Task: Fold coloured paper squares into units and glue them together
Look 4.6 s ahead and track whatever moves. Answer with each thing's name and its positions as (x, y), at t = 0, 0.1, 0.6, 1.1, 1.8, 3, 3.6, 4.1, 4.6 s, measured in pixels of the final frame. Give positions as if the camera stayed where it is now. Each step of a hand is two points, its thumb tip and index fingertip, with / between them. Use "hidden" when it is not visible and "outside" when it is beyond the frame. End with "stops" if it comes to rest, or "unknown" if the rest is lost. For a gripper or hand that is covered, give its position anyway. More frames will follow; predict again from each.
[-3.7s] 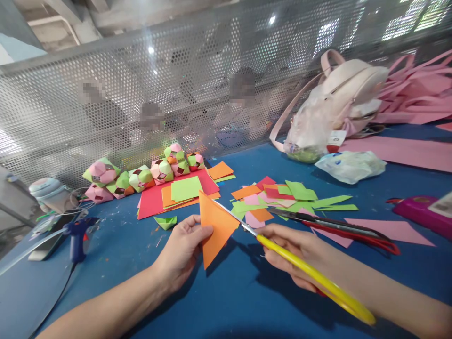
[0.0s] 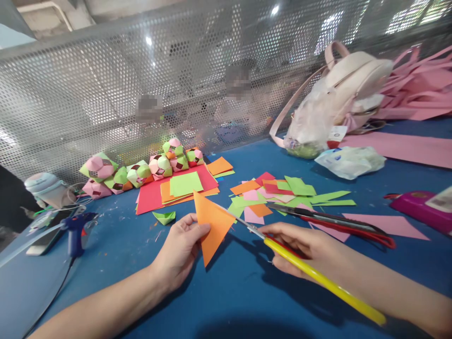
orange paper square: (212, 225) (211, 225) (212, 225) (214, 226) (214, 227) (218, 231) (220, 233) stops
yellow-handled scissors: hidden (290, 257) (290, 255) (292, 256) (290, 257) (285, 257) (284, 256) (284, 257) (281, 227)
left hand: (213, 225)/(208, 221) (212, 226)/(207, 221) (213, 226)/(208, 220) (214, 227)/(210, 223) (215, 227)/(210, 225) (218, 232)/(214, 227) (220, 234)/(214, 230) (221, 235)/(216, 232) (223, 237)/(218, 232)

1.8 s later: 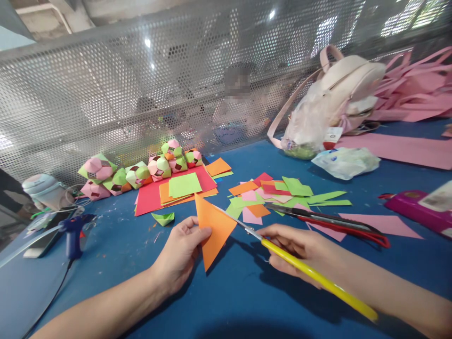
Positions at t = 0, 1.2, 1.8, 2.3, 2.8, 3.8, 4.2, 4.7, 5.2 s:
orange paper square: (213, 228) (217, 232) (218, 233) (220, 235) (221, 235) (205, 238) (195, 247) (211, 252) (211, 255)
yellow-handled scissors: (288, 257) (283, 258) (282, 256) (282, 257) (279, 227) (282, 233) stops
left hand: (213, 228)/(209, 225) (217, 232)/(213, 228) (219, 234)/(213, 231) (220, 236)/(215, 233) (222, 238)/(217, 233) (213, 257)/(203, 220) (187, 244)/(193, 235) (191, 253)/(194, 241) (186, 246)/(192, 243)
right hand: (263, 256)/(255, 243) (257, 258)/(252, 246) (256, 257)/(251, 246) (255, 256)/(251, 246) (279, 225)/(269, 202) (211, 227)/(216, 240) (206, 238)/(209, 242) (212, 237)/(217, 237) (218, 242)/(223, 250)

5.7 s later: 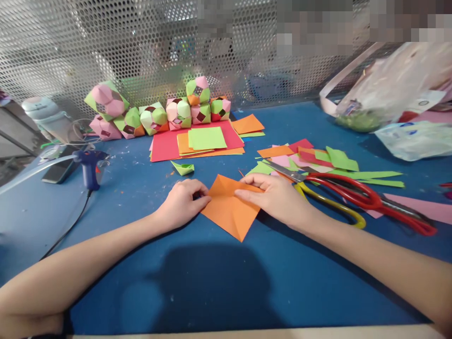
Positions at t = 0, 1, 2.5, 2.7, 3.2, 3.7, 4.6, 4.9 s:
orange paper square: (232, 204) (232, 223) (229, 227) (229, 227) (229, 227) (228, 227) (226, 225) (227, 222)
left hand: (210, 198)/(210, 200) (208, 203)/(213, 207) (205, 206)/(212, 210) (204, 206)/(211, 210) (203, 206)/(211, 210) (203, 206)/(211, 210) (201, 201)/(213, 205) (234, 264)/(233, 237)
right hand: (236, 192)/(238, 194) (245, 215)/(235, 218) (250, 239)/(242, 240) (249, 240)/(241, 241) (252, 242)/(242, 242) (253, 248)/(241, 250) (249, 251)/(232, 251) (248, 250)/(233, 252)

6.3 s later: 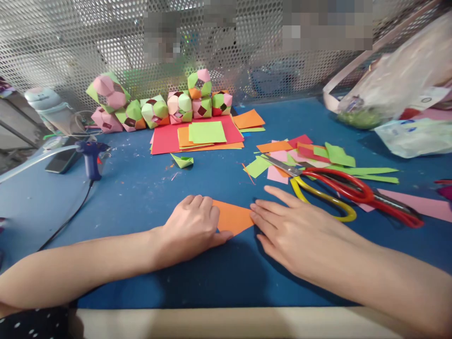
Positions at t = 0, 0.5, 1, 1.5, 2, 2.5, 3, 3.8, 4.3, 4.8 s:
orange paper square: (230, 218) (233, 219) (230, 216) (230, 216) (232, 199) (235, 204) (227, 210) (227, 217) (228, 204) (227, 204)
left hand: (232, 234)/(209, 220) (228, 230)/(228, 201) (231, 232)/(201, 213) (230, 233)/(209, 188) (214, 194)/(216, 199) (212, 192)/(212, 185) (200, 193)/(209, 190) (210, 203)/(221, 199) (215, 203)/(223, 183) (215, 204)/(221, 177)
right hand: (253, 232)/(247, 219) (253, 212)/(242, 207) (272, 228)/(269, 232) (254, 221)/(241, 204) (240, 192)/(237, 170) (241, 200)/(236, 161) (240, 204)/(225, 173) (256, 210)/(231, 197) (247, 197)/(234, 181) (246, 184)/(237, 177)

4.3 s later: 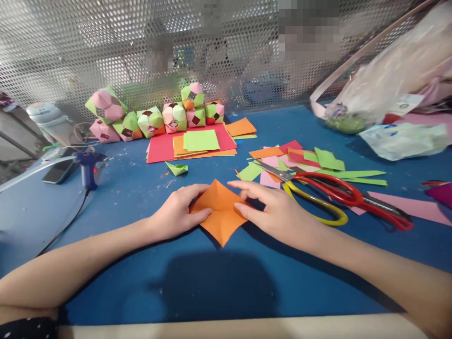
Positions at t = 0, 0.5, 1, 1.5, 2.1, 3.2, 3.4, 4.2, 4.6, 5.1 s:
orange paper square: (220, 211) (219, 211) (213, 212) (213, 213) (213, 211) (215, 205) (215, 202) (211, 198) (225, 202) (227, 215)
left hand: (208, 211)/(216, 190) (208, 211)/(214, 184) (192, 188)/(197, 179) (190, 197)/(196, 205) (205, 201)/(205, 197) (206, 199)/(204, 193) (204, 197)/(202, 191) (202, 194)/(199, 187) (206, 193)/(199, 184) (202, 208)/(214, 195)
right hand: (239, 203)/(226, 188) (237, 190)/(230, 184) (248, 176)/(255, 190) (275, 159)/(278, 160) (228, 203)/(226, 196) (234, 192)/(232, 172) (248, 172)/(244, 173) (247, 168)/(250, 173) (229, 202)/(224, 197) (237, 208)/(230, 207)

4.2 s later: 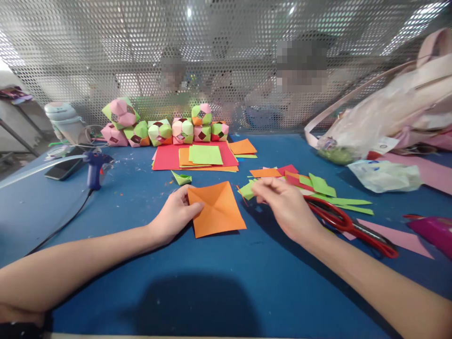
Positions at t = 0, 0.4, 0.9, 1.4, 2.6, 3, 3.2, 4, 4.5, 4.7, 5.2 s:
orange paper square: (215, 209) (228, 214) (228, 227) (227, 234) (227, 202) (212, 204) (213, 205) (222, 206) (215, 210) (217, 210) (213, 209)
left hand: (207, 203)/(204, 197) (211, 204)/(205, 195) (205, 218)/(218, 207) (204, 222)/(224, 211) (209, 197)/(201, 175) (211, 209)/(216, 189) (209, 209)/(215, 191) (215, 212)/(218, 197) (213, 206)/(214, 198) stops
right hand: (252, 184)/(254, 189) (232, 215)/(227, 209) (239, 221)/(232, 220) (241, 224)/(221, 221) (239, 205)/(233, 199) (245, 192)/(240, 190) (254, 188)/(263, 203) (232, 203)/(230, 197) (239, 198)/(233, 195) (247, 193)/(247, 193) (243, 196)/(242, 187)

